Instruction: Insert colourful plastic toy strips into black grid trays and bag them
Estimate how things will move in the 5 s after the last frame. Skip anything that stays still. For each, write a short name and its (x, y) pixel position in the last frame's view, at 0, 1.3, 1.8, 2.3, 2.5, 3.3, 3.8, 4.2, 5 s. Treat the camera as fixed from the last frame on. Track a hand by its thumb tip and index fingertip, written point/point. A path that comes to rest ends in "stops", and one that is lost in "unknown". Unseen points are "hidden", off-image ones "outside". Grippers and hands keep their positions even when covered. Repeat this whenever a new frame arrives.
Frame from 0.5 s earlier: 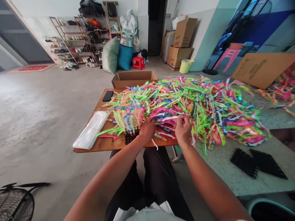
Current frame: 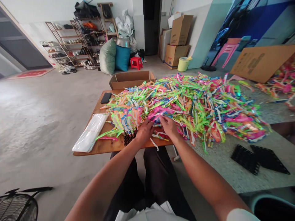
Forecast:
orange plastic toy strip: hidden (129, 138) (108, 129) (117, 129) (119, 128) (121, 126) (118, 126) (114, 127) (120, 124)
green plastic toy strip: hidden (150, 135) (151, 135) (149, 121) (142, 123) (137, 123) stops
left hand: (153, 128)/(155, 123) (138, 155)/(140, 151) (121, 139)/(121, 142) (126, 138)/(126, 141) (128, 138)/(127, 141) (128, 138)/(127, 140) (126, 138)/(126, 140) (125, 138)/(124, 138) (128, 138)/(128, 139)
right hand: (160, 119)/(159, 121) (138, 155)/(134, 156) (164, 141)/(162, 139) (144, 136)/(146, 136) (139, 136)/(140, 135) (136, 135)/(137, 135) stops

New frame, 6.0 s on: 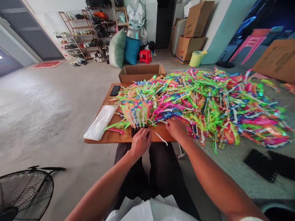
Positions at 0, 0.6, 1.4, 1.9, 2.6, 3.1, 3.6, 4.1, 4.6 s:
green plastic toy strip: (153, 123) (154, 120) (153, 157) (120, 126) (131, 123) (129, 124) (118, 120) (125, 118) (124, 119)
pink plastic toy strip: hidden (179, 124) (145, 134) (143, 141) (140, 130) (142, 129) (155, 119) (147, 117) (146, 117)
left hand: (150, 133)/(152, 132) (161, 126)/(161, 130) (142, 144)/(143, 132) (135, 139)/(135, 137) (142, 140)/(143, 139) (142, 140)/(140, 139) (129, 131)/(129, 133) (129, 128)/(130, 127) (131, 130)/(130, 130)
right hand: (166, 125)/(166, 124) (175, 129)/(173, 124) (149, 133)/(153, 133) (153, 134)/(147, 135) (148, 151)/(148, 154) (137, 153)/(138, 156) (150, 129)/(151, 130) (147, 128)/(149, 128) (147, 129)/(149, 128)

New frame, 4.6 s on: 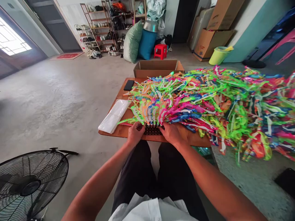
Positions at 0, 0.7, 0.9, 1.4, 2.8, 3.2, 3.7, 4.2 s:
pink plastic toy strip: (163, 115) (157, 115) (161, 114) (161, 114) (161, 114) (161, 114) (161, 114) hidden
green plastic toy strip: (126, 122) (126, 122) (126, 122) hidden (144, 133) (145, 137) (140, 129) (144, 118)
left hand: (144, 127)/(143, 127) (145, 127)/(146, 128) (137, 127)/(138, 121) (128, 117)/(129, 119) (139, 138)/(142, 129) (153, 150)/(152, 149) (150, 144)/(151, 143) (150, 129)/(149, 129)
right hand: (160, 127)/(162, 126) (158, 128)/(158, 126) (170, 124)/(169, 123) (197, 117)/(197, 114) (162, 134)/(161, 136) (158, 138)/(157, 138) (157, 140)/(156, 137) (158, 130)/(156, 127)

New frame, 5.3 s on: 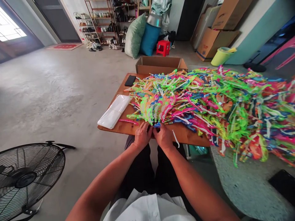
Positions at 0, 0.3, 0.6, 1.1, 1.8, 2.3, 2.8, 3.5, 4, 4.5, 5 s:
blue and white toy strip: (158, 125) (170, 126) (166, 130) (162, 122) (163, 114) (164, 117) (161, 115) (157, 113) hidden hidden hidden
pink and white toy strip: hidden hidden hidden hidden hidden hidden hidden (174, 112) (169, 109) (168, 113) (166, 112)
left hand: (152, 126)/(152, 126) (154, 127)/(151, 126) (153, 126)/(151, 125) (153, 126)/(152, 126) (152, 127)/(152, 126) (151, 127)/(153, 126) (153, 127)/(153, 128) (135, 122)/(135, 124) (137, 122)/(134, 125) (133, 122)/(132, 125) (134, 123)/(132, 126)
right hand: (155, 127)/(156, 125) (159, 132)/(158, 131) (159, 133)/(158, 133) (155, 128)/(156, 127) (156, 127)/(156, 128) (156, 127)/(157, 128) (155, 127)/(155, 127) (165, 119)/(168, 127) (163, 121)/(164, 120) (162, 123)/(162, 122) (160, 124)/(161, 124)

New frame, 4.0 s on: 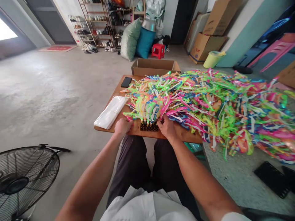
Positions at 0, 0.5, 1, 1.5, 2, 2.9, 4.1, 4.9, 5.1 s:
pink plastic toy strip: (129, 119) (126, 117) (127, 116) (136, 117) (141, 121) (141, 122) (131, 120) (121, 115) (119, 109)
blue and white toy strip: hidden hidden hidden hidden hidden hidden (176, 117) (185, 120) (187, 116)
left hand: (133, 122)/(130, 125) (130, 122)/(129, 125) (130, 123)/(129, 126) (139, 125)/(137, 128) (143, 130)/(143, 133) (142, 130)/(141, 133) (131, 129)/(127, 131) (118, 122)/(119, 121) (117, 115)/(119, 113)
right hand: (159, 120)/(160, 119) (157, 122)/(158, 122) (156, 123)/(157, 123) (157, 122)/(157, 120) (157, 120)/(157, 119) (155, 122)/(156, 121) (181, 117)/(182, 116) (193, 119)/(191, 119) (196, 118)/(195, 118)

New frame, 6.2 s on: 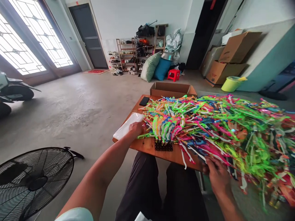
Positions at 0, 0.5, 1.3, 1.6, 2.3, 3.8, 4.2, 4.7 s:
blue and white toy strip: (198, 153) (197, 153) (209, 154) (189, 165) (145, 144) (151, 133) (162, 134) (159, 130)
pink and white toy strip: hidden hidden hidden hidden hidden (181, 136) (175, 133) (175, 130)
left hand: (145, 129)/(140, 129) (144, 126)/(138, 128) (153, 133)/(155, 132) (176, 169)/(179, 161) (148, 156)/(150, 157) (158, 143)/(156, 143) (161, 144)/(159, 143) (161, 143)/(160, 144)
right hand: (206, 158)/(205, 157) (206, 159)/(204, 159) (222, 157)/(218, 158) (204, 160)/(199, 162) (183, 137)/(181, 134) (169, 144)/(171, 147) (168, 145)/(169, 145) (167, 144)/(169, 145)

